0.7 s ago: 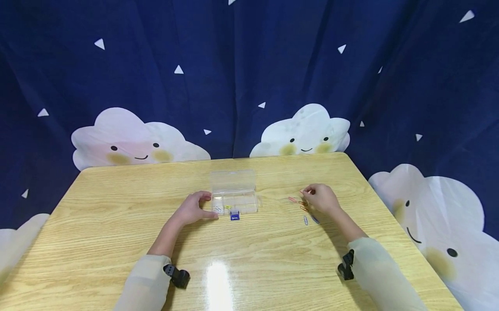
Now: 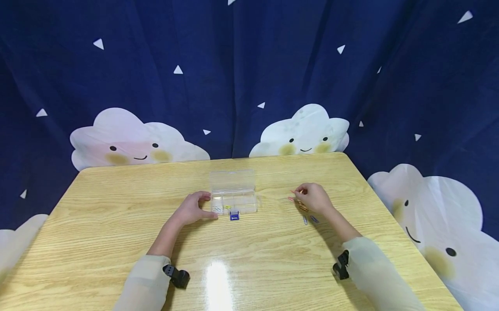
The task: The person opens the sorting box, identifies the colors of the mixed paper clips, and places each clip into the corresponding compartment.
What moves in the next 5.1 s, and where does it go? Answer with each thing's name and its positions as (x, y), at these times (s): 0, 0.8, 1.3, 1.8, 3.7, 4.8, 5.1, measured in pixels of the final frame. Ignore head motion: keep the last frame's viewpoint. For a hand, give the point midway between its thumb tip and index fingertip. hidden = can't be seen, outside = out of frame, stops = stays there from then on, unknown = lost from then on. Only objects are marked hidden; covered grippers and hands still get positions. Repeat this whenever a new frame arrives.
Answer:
pink paper clip: (292, 192) (281, 193) (274, 195) (266, 195) (242, 201) (240, 205) (240, 208)
right hand: (298, 193) (285, 194) (278, 196) (271, 196) (246, 203) stops

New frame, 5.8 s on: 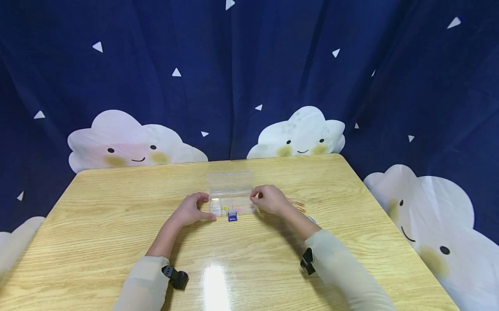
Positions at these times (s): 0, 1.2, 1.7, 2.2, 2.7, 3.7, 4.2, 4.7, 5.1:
pink paper clip: (290, 200) (290, 200) (290, 200) (289, 200) (288, 200) (282, 199) (276, 199) (269, 196) (264, 194)
right hand: (253, 199) (283, 195) (292, 198) (293, 201) (292, 201) (285, 198) (280, 196) (272, 195) (268, 195)

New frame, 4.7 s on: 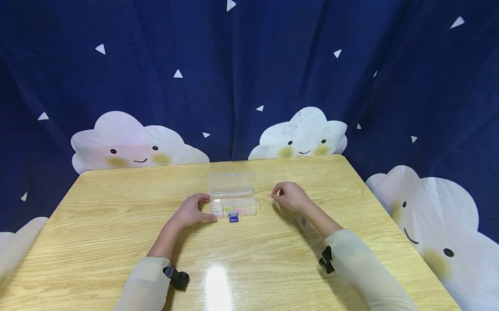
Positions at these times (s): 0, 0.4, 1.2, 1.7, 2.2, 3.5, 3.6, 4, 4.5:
pink paper clip: (271, 197) (265, 195) (252, 196) (246, 198) (240, 201) (240, 208) stops
right hand: (274, 196) (270, 196) (257, 197) (251, 199) (246, 202) (255, 199) (258, 198) (269, 198) (283, 199)

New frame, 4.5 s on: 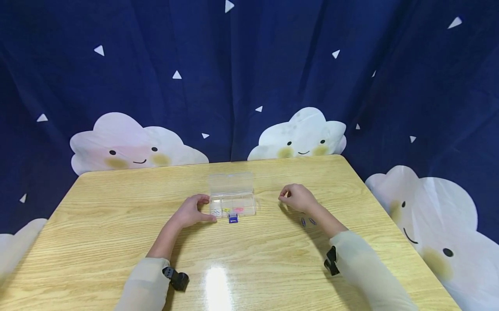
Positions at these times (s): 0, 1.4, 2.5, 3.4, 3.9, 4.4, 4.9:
orange paper clip: hidden (302, 211) (301, 210) (284, 203) (275, 202) (266, 201) (255, 203)
right hand: (282, 199) (307, 208) (306, 212) (289, 205) (280, 203) (272, 201) (261, 203)

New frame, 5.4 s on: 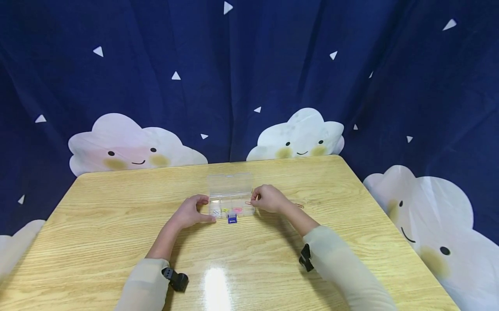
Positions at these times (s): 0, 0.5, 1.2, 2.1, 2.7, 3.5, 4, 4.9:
right hand: (253, 204) (253, 203) (266, 199) (294, 202) (304, 205) (305, 206) (305, 207) (297, 203)

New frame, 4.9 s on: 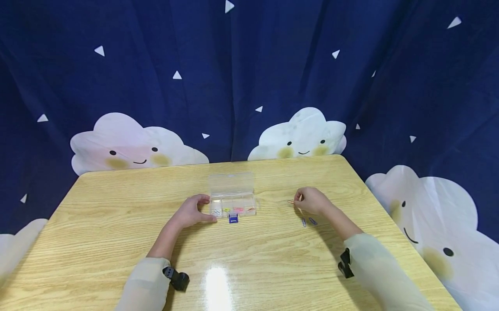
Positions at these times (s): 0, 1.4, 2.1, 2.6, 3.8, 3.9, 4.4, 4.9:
orange paper clip: (292, 202) (272, 199) (260, 199) (252, 201) (248, 207) stops
right hand: (298, 203) (278, 199) (266, 199) (258, 201) (274, 201) (278, 202) (299, 207) (314, 220)

